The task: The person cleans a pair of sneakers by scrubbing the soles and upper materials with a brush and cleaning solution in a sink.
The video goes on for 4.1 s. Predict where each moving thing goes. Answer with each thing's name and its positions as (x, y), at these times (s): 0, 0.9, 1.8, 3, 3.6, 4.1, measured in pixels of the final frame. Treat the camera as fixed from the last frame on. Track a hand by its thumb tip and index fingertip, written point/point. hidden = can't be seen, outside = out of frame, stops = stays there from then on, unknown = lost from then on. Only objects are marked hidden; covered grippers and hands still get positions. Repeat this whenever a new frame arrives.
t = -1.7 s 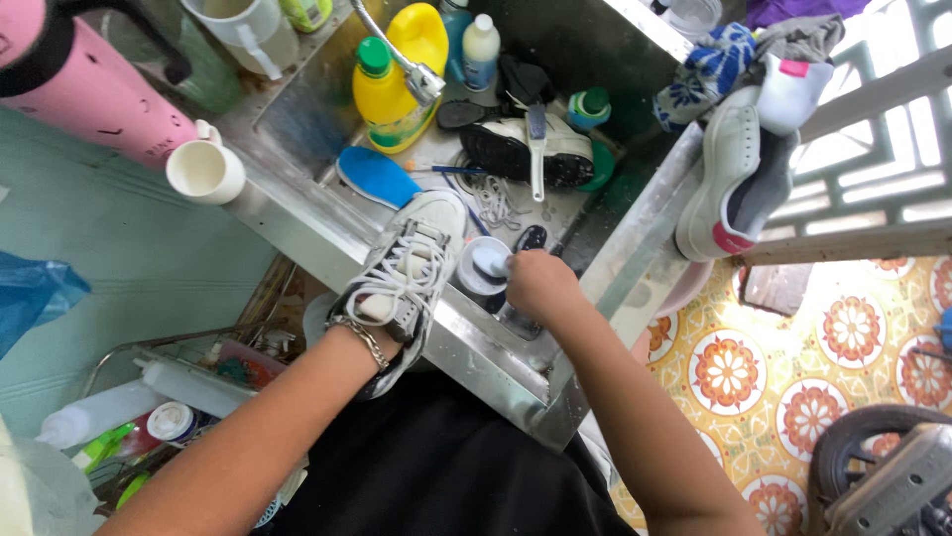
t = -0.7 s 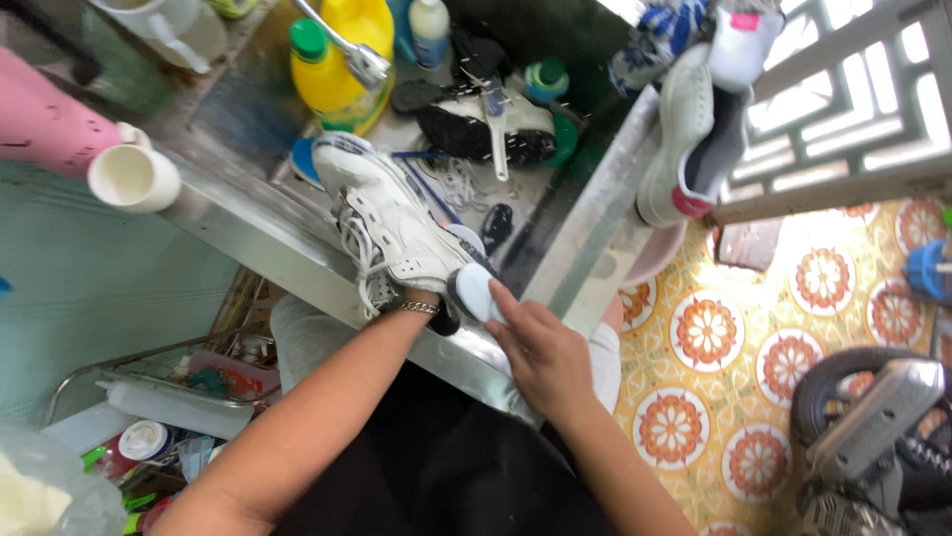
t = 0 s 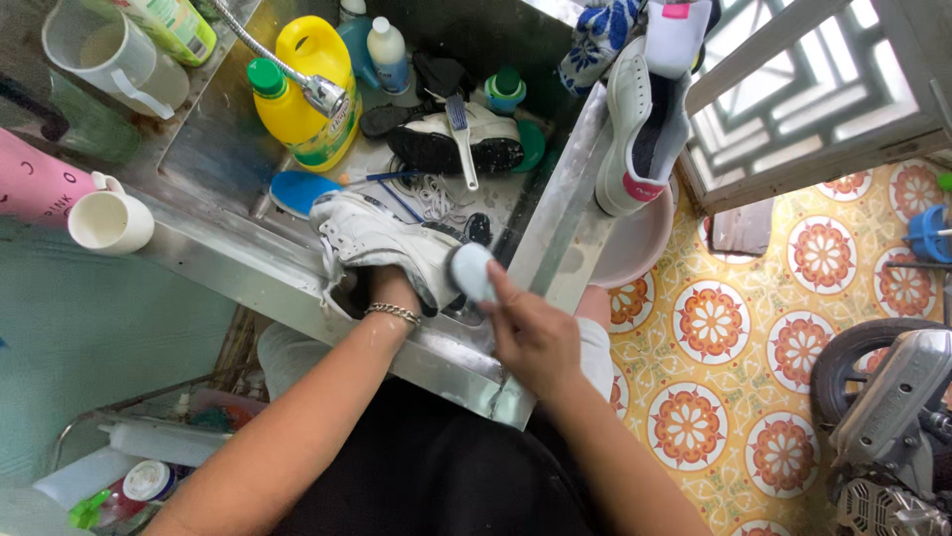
white laced sneaker with black sole: (384, 250) (401, 258) (342, 300) (341, 322) (342, 329) (332, 334)
pale blue oval scrub brush: (474, 275) (474, 262) (415, 284) (392, 321) (385, 323) (404, 293)
left hand: (397, 239)/(405, 232) (401, 226)/(417, 219) (342, 271)/(372, 254) (331, 305)/(370, 280) (330, 305)/(373, 283) (326, 315)/(364, 288)
right hand: (486, 305)/(489, 258) (480, 291)/(484, 244) (429, 312)/(419, 263) (415, 353)/(403, 307) (411, 358)/(399, 310) (423, 326)/(417, 283)

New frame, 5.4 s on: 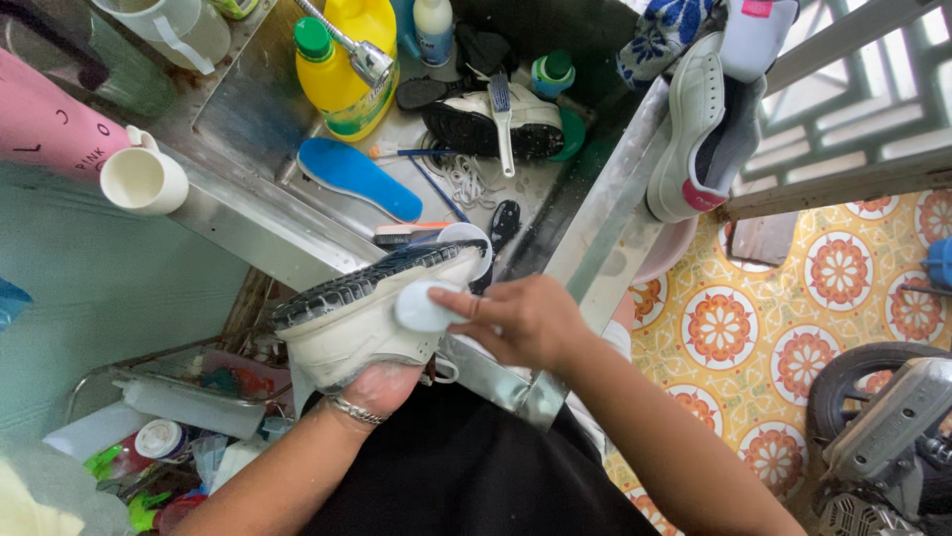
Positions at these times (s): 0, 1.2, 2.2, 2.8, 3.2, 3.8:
white laced sneaker with black sole: (375, 316) (314, 278) (423, 285) (440, 287) (443, 282) (434, 288)
pale blue oval scrub brush: (428, 307) (472, 257) (546, 232) (500, 281) (459, 328) (456, 319)
left hand: (367, 292)/(407, 272) (342, 298)/(347, 298) (403, 323)/(426, 291) (447, 341)/(461, 297) (451, 338)/(468, 310) (438, 348)/(457, 315)
right hand: (464, 334)/(442, 298) (499, 274)/(487, 242) (545, 280)/(556, 212) (507, 309)/(513, 273) (486, 363)/(479, 324) (477, 353)/(473, 313)

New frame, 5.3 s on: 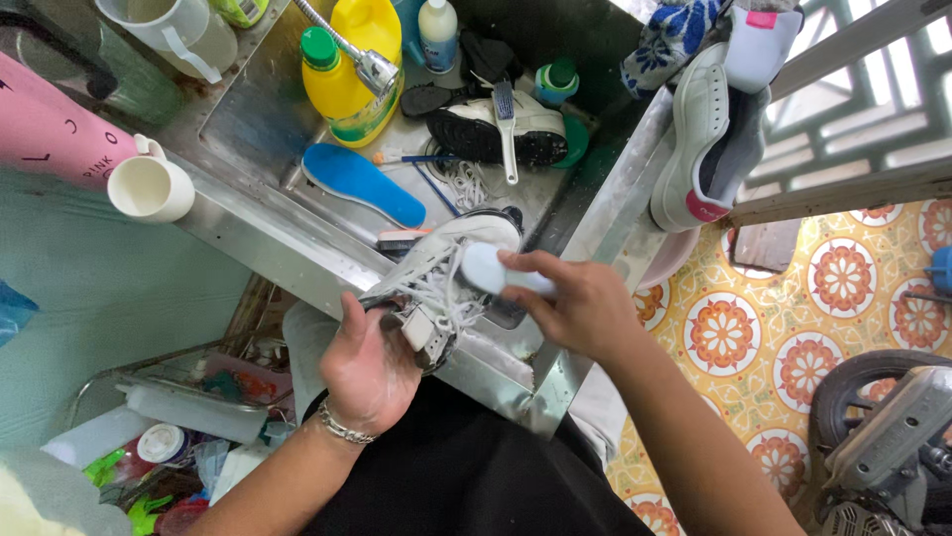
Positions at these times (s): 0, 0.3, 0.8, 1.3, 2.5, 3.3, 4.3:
white laced sneaker with black sole: (439, 283) (421, 280) (404, 269) (400, 272) (433, 275) (433, 273) (433, 285)
pale blue oval scrub brush: (491, 270) (509, 230) (517, 237) (524, 243) (419, 330) (459, 300) (527, 236)
left hand: (338, 289)/(437, 273) (316, 288)/(397, 272) (336, 288)/(392, 260) (344, 275)/(402, 250) (395, 268)/(446, 271) (394, 264)/(445, 259) (406, 272)/(454, 266)
right hand: (503, 293)/(502, 258) (511, 268)/(510, 234) (421, 260)/(401, 245) (540, 295)/(532, 238) (456, 340)/(446, 304) (478, 323)/(479, 287) (524, 265)/(535, 238)

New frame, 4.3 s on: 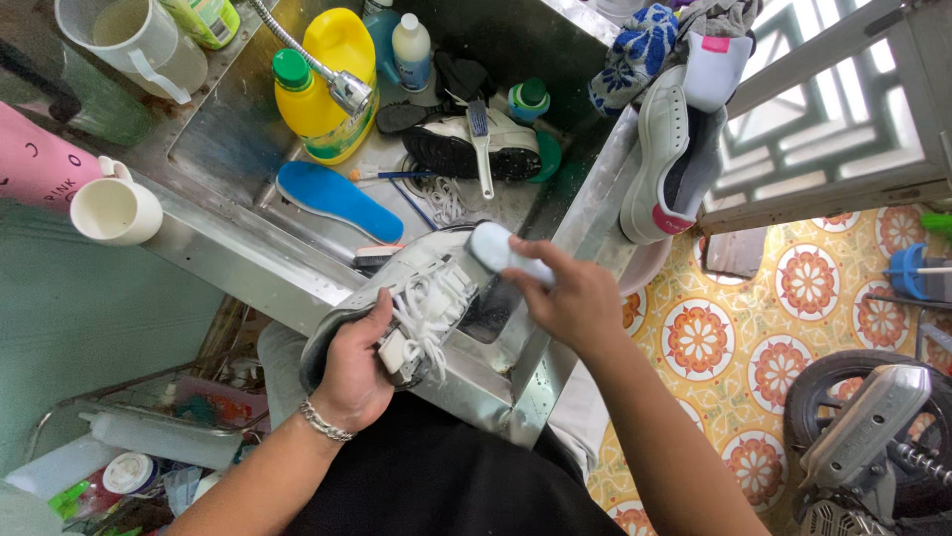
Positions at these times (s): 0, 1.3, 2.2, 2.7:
pale blue oval scrub brush: (500, 250) (481, 290) (511, 262) (497, 277)
left hand: (381, 288)/(430, 281) (440, 346)/(456, 330) (450, 362)/(458, 335) (459, 363)/(466, 335)
right hand: (498, 279)/(508, 252) (505, 311)/(511, 283) (516, 295)/(525, 269) (509, 303)/(514, 274)

